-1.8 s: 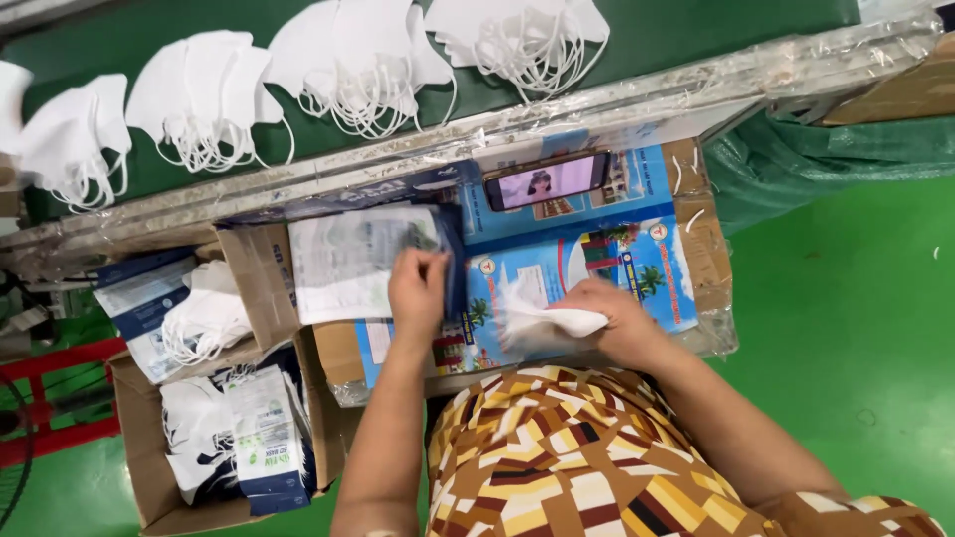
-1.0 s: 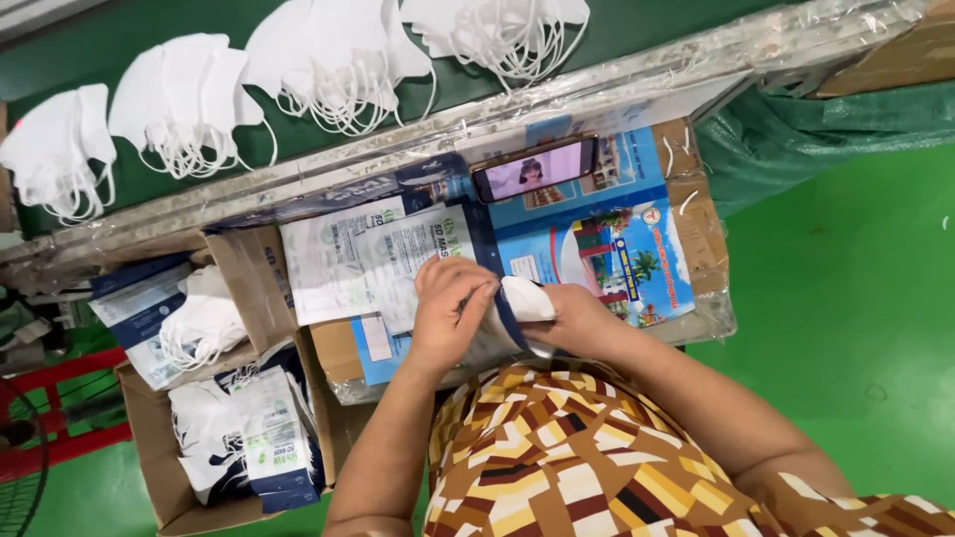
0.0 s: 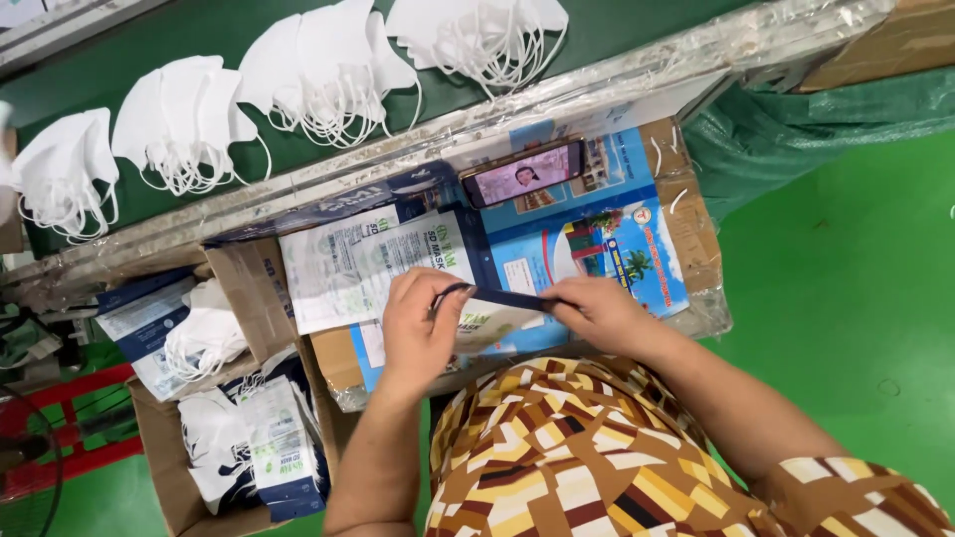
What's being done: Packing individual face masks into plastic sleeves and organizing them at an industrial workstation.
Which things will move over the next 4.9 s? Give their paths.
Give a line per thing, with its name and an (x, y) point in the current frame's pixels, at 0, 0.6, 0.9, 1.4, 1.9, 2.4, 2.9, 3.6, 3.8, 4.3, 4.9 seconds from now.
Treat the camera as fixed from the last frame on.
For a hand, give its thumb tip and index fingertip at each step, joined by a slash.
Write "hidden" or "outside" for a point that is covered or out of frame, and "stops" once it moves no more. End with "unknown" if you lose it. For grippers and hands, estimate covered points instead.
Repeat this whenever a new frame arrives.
stack of white face masks: (477, 30) (469, 4) (553, 109) (552, 282) (591, 314) (556, 274) (505, 321) (530, 296) (535, 310) hidden hidden
white and navy plastic sleeve: (492, 318) outside hidden hidden hidden hidden hidden hidden hidden hidden hidden
white and navy plastic sleeve: (415, 258) (415, 258) (415, 258) (415, 258) (415, 258) (404, 277) (435, 270) (459, 311) (495, 321) (506, 329) (557, 225)
left hand: (469, 290)/(465, 284) (528, 10)/outside (521, 152)/(518, 123) (530, 325)/(535, 247) (495, 277)/(477, 237) (478, 267)/(468, 246) (488, 286)/(478, 290) (496, 282)/(493, 274) (511, 299)/(511, 294) (508, 308)/(502, 293) (473, 253)/(459, 223)
right hand: (559, 306)/(547, 293) (653, 241)/(641, 221) (639, 257)/(639, 205) (558, 321)/(568, 242) (607, 301)/(588, 289) (602, 286)/(567, 256) (527, 324)/(518, 282) (528, 325)/(516, 309) (535, 326)/(520, 311) (541, 319)/(528, 304) (656, 233)/(644, 226)

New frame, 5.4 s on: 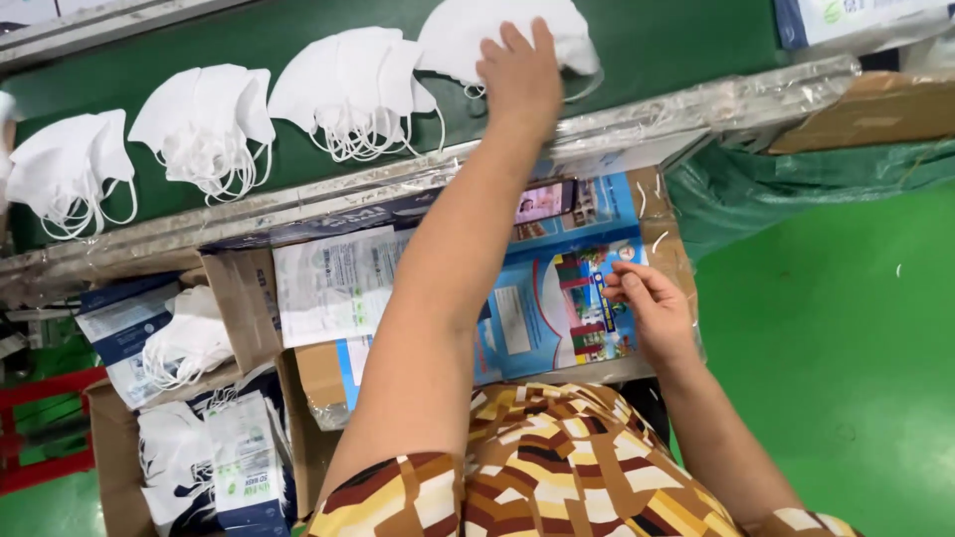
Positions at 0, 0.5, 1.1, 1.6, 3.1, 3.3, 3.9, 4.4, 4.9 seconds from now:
stack of white face masks: (500, 42) (507, 309) (518, 331) (521, 336) (484, 332) (523, 312) (498, 335) hidden hidden
white and navy plastic sleeve: (401, 298) (401, 298) (401, 298) (401, 298) (428, 293) (450, 296) (477, 367) (489, 369) (492, 364)
left hand: (554, 80)/(526, 24) (481, 353)/(476, 310) (505, 346)/(499, 283) (510, 354)/(514, 291) (475, 317)/(466, 312) (484, 330)/(475, 331) (477, 323)/(474, 323) (494, 345)/(491, 334) (494, 342)/(491, 331)
right hand: (628, 278)/(616, 266) (525, 341)/(528, 300) (529, 352)/(519, 318) (522, 354)/(522, 313) (510, 341)/(503, 307) (521, 308)/(522, 294) (517, 359)/(505, 348) (512, 351)/(503, 324) (511, 342)/(500, 333)

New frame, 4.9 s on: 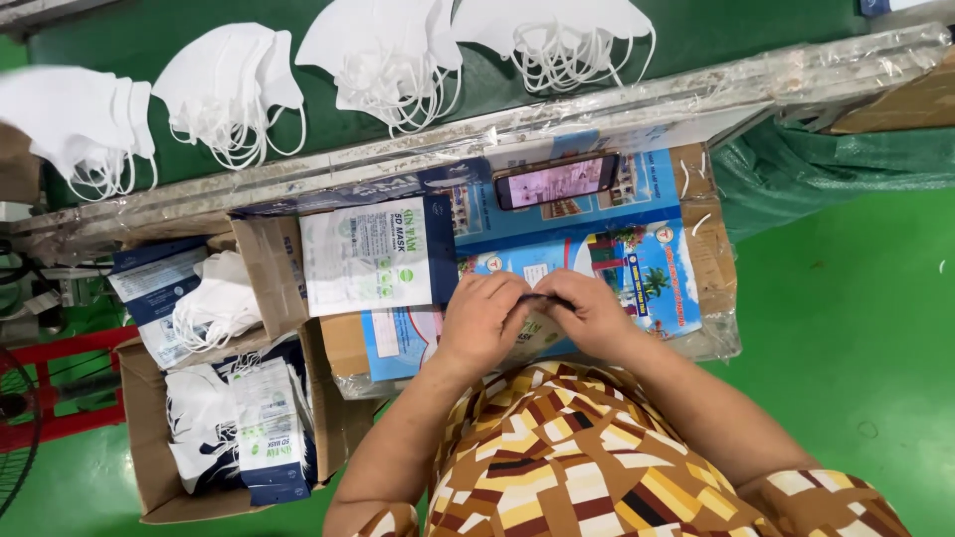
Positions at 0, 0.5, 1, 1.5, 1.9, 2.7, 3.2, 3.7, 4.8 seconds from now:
stack of white face masks: (555, 33) (555, 33) (589, 19) (534, 279) (536, 292) (542, 293) (540, 297) (580, 266) (517, 287)
white and navy plastic sleeve: (533, 327) (910, 51) outside hidden hidden hidden hidden hidden hidden
white and navy plastic sleeve: (378, 255) (378, 255) (378, 255) (378, 255) (378, 255) (378, 255) (378, 255) (366, 258) (454, 256)
left hand: (531, 305)/(529, 294) (537, 109)/(511, 53) (555, 53)/(553, 9) (496, 315)/(466, 231) (529, 303)/(518, 241) (518, 299)/(514, 249) (502, 305)/(512, 257) (443, 265)/(433, 252) (483, 294)/(479, 282)
right hand: (547, 307)/(536, 297) (792, 186)/(784, 175) (661, 256)/(659, 226) (546, 294)/(545, 257) (538, 299)/(532, 275) (544, 311)/(537, 278) (556, 312)/(538, 286) (594, 297)/(579, 263) (500, 287)/(496, 296)

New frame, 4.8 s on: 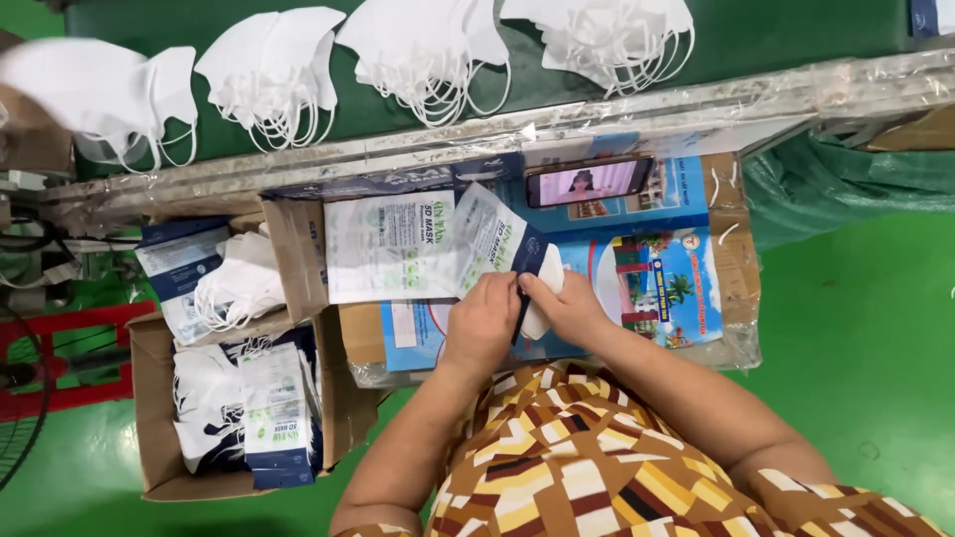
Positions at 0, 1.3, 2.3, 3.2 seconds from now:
stack of white face masks: (545, 283) (568, 281) hidden hidden
stack of white face masks: (600, 37) (600, 37) (600, 37) outside
white and navy plastic sleeve: (495, 246) (496, 277) (552, 315) outside
left hand: (513, 288)/(510, 276) (550, 289)/(543, 276) (550, 286)/(547, 283) (584, 14)/outside
right hand: (527, 282)/(522, 292) (557, 309)/(549, 298) (570, 297)/(563, 279) (700, 244)/(695, 218)

